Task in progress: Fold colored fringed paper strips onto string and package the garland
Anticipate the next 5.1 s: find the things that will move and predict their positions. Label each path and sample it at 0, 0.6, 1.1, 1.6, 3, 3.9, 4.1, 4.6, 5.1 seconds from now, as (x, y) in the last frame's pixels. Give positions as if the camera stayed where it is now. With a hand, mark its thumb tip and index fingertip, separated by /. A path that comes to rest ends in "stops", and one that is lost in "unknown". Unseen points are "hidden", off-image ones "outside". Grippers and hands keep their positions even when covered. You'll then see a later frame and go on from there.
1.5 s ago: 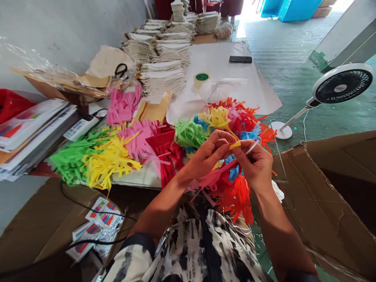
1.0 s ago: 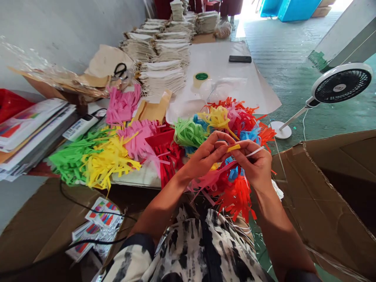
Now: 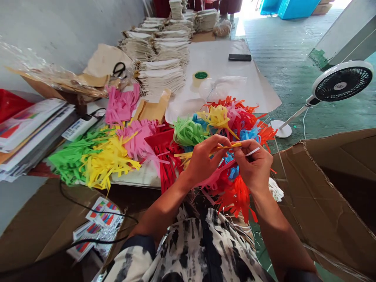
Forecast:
yellow paper tassel: (226, 147) (225, 149) (213, 159) (232, 146) (207, 182) (196, 174) (196, 173) (211, 193) (212, 193)
green paper tassel: (193, 132) (193, 132) (193, 132) (193, 132) (193, 132) (192, 124) (184, 116) (227, 149) (232, 146)
left hand: (231, 150)/(229, 147) (235, 152)/(230, 153) (226, 133)/(221, 143) (234, 145)/(230, 152) (229, 168)/(224, 170) (205, 122)/(208, 120) (185, 99)/(189, 94) (231, 141)/(229, 140) (231, 146)/(230, 145)
right hand: (234, 146)/(231, 149) (233, 146)/(230, 147) (232, 147)/(233, 156) (233, 147)/(233, 155) (247, 140)/(244, 146) (234, 144)/(235, 151) (236, 143)/(236, 149) (235, 144)/(235, 143) (234, 146)/(234, 147)

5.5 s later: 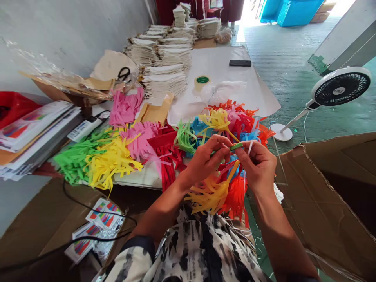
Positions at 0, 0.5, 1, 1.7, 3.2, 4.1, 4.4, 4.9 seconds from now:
green paper tassel: (231, 148) (232, 150) (212, 157) (217, 163) (214, 170) (216, 170) (216, 170) (211, 166)
left hand: (230, 150)/(231, 147) (232, 155)/(233, 151) (224, 137)/(220, 142) (231, 146)/(224, 150) (232, 158)/(233, 154) (228, 147)/(223, 149) (228, 145)/(222, 147) (225, 144)/(221, 143)
right hand: (236, 148)/(235, 150) (235, 148)/(237, 153) (234, 149)/(232, 154) (231, 150)/(232, 158) (228, 159)/(228, 163) (229, 155)/(230, 157) (230, 153)/(232, 155) (229, 155)/(227, 156)

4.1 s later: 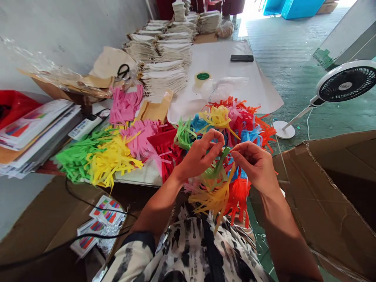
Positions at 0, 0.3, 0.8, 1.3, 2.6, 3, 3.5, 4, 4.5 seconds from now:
white string with colored paper tassels: (236, 190) (236, 190) (234, 189) (234, 189) (235, 190) (235, 190) (235, 193) (235, 200) (223, 227)
yellow paper tassel: (216, 197) (216, 197) (215, 196) (217, 196) (218, 196) (217, 196) (213, 195) (203, 203) (182, 210)
green paper tassel: (216, 168) (216, 169) (211, 164) (222, 146) (227, 154) (218, 163) (221, 170) (222, 172) (216, 183)
left hand: (228, 145)/(223, 147) (228, 143)/(222, 145) (225, 142)/(221, 141) (228, 146)/(225, 137) (233, 154)/(230, 134) (228, 144)/(224, 144) (243, 159)/(239, 147) (238, 185)/(241, 174) (232, 209)/(225, 201)
right hand: (230, 153)/(231, 155) (230, 151)/(232, 153) (229, 153)/(227, 154) (229, 153)/(230, 159) (232, 153)/(231, 158) (230, 154)/(229, 156) (235, 150)/(236, 154) (233, 156)/(235, 160) (242, 166)/(241, 169)

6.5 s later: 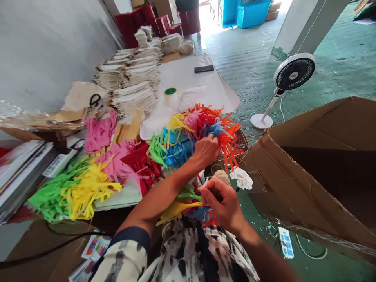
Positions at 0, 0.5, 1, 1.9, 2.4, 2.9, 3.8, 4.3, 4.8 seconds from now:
white string with colored paper tassels: (200, 210) (207, 204) (208, 195) (203, 197) (203, 193) stops
yellow paper tassel: (176, 209) (177, 205) (180, 189) (177, 194) stops
green paper tassel: (185, 193) (181, 186) (189, 173) (182, 177) (182, 177) (183, 177) (185, 176) (185, 175) (197, 174)
orange paper tassel: (228, 145) (221, 145) (213, 152) (197, 161) (198, 158) (197, 159) (196, 160) (196, 163) (197, 168)
left hand: (219, 147)/(217, 146) (211, 129)/(210, 135) (202, 143)/(201, 140) (205, 151)/(203, 147) (208, 154)/(209, 152) (206, 151)/(207, 151) (204, 153)/(202, 152) (206, 150)/(205, 151) (208, 152)/(208, 152)
right hand: (201, 190)/(203, 198) (213, 166)/(209, 169) (224, 156)/(223, 160) (200, 159)/(205, 161) (209, 151)/(209, 150) (207, 149)/(208, 149) (201, 153)/(205, 158) (201, 155)/(207, 162) (207, 154)/(208, 155)

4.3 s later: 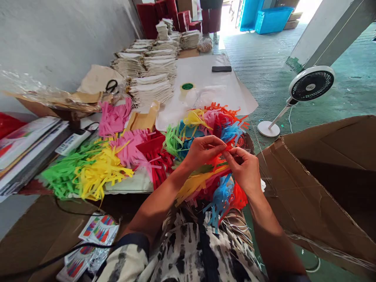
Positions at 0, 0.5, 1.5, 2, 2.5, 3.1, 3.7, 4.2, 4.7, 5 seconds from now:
white string with colored paper tassels: (220, 190) (221, 189) (224, 187) (222, 193) (219, 193) (219, 191) (216, 190) (214, 190) stops
green paper tassel: (203, 168) (215, 170) (215, 171) (200, 176) (194, 177) (201, 174) hidden hidden hidden hidden
orange paper tassel: (219, 157) (219, 163) (221, 162) (211, 165) (203, 166) (206, 165) stops
blue paper tassel: (189, 137) (189, 137) (192, 141) (217, 157) (215, 159) (217, 157) stops
left hand: (229, 147)/(225, 148) (231, 149)/(228, 149) (214, 148)/(213, 148) (228, 150)/(227, 149) (223, 151)/(222, 149) (226, 145)/(219, 143) (225, 140)/(218, 142) (226, 141)/(218, 138) (226, 142)/(216, 143) (225, 144)/(214, 144)
right hand: (222, 151)/(225, 159) (228, 151)/(228, 152) (241, 150)/(239, 155) (224, 153)/(224, 155) (222, 152)/(223, 156) (225, 149)/(226, 154) stops

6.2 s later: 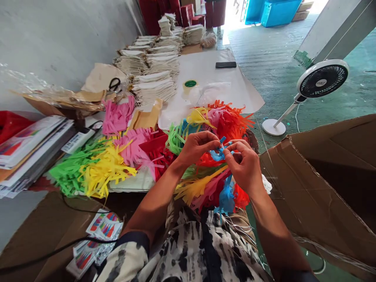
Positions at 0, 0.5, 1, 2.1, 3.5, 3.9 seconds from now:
white string with colored paper tassels: (221, 192) (221, 192) (222, 192) (226, 192) (232, 184) (232, 183)
yellow paper tassel: (197, 187) (197, 186) (197, 186) (201, 189) (210, 185) (207, 184)
green paper tassel: (194, 172) (194, 172) (197, 173) hidden (203, 176) (204, 172)
orange paper tassel: (207, 161) (207, 161) (212, 163) (213, 168) (215, 166) (212, 162)
blue paper tassel: (219, 154) (219, 155) (221, 155) (228, 157) (217, 157) (219, 153)
left hand: (224, 144)/(218, 143) (225, 143)/(223, 139) (227, 144)/(225, 143) (237, 141)/(234, 144) (216, 148)/(199, 161) (216, 137)/(217, 140)
right hand: (224, 150)/(225, 156) (224, 150)/(225, 155) (227, 149)/(227, 154) (233, 146)/(233, 146) (254, 143)/(254, 150) (246, 143)/(244, 150)

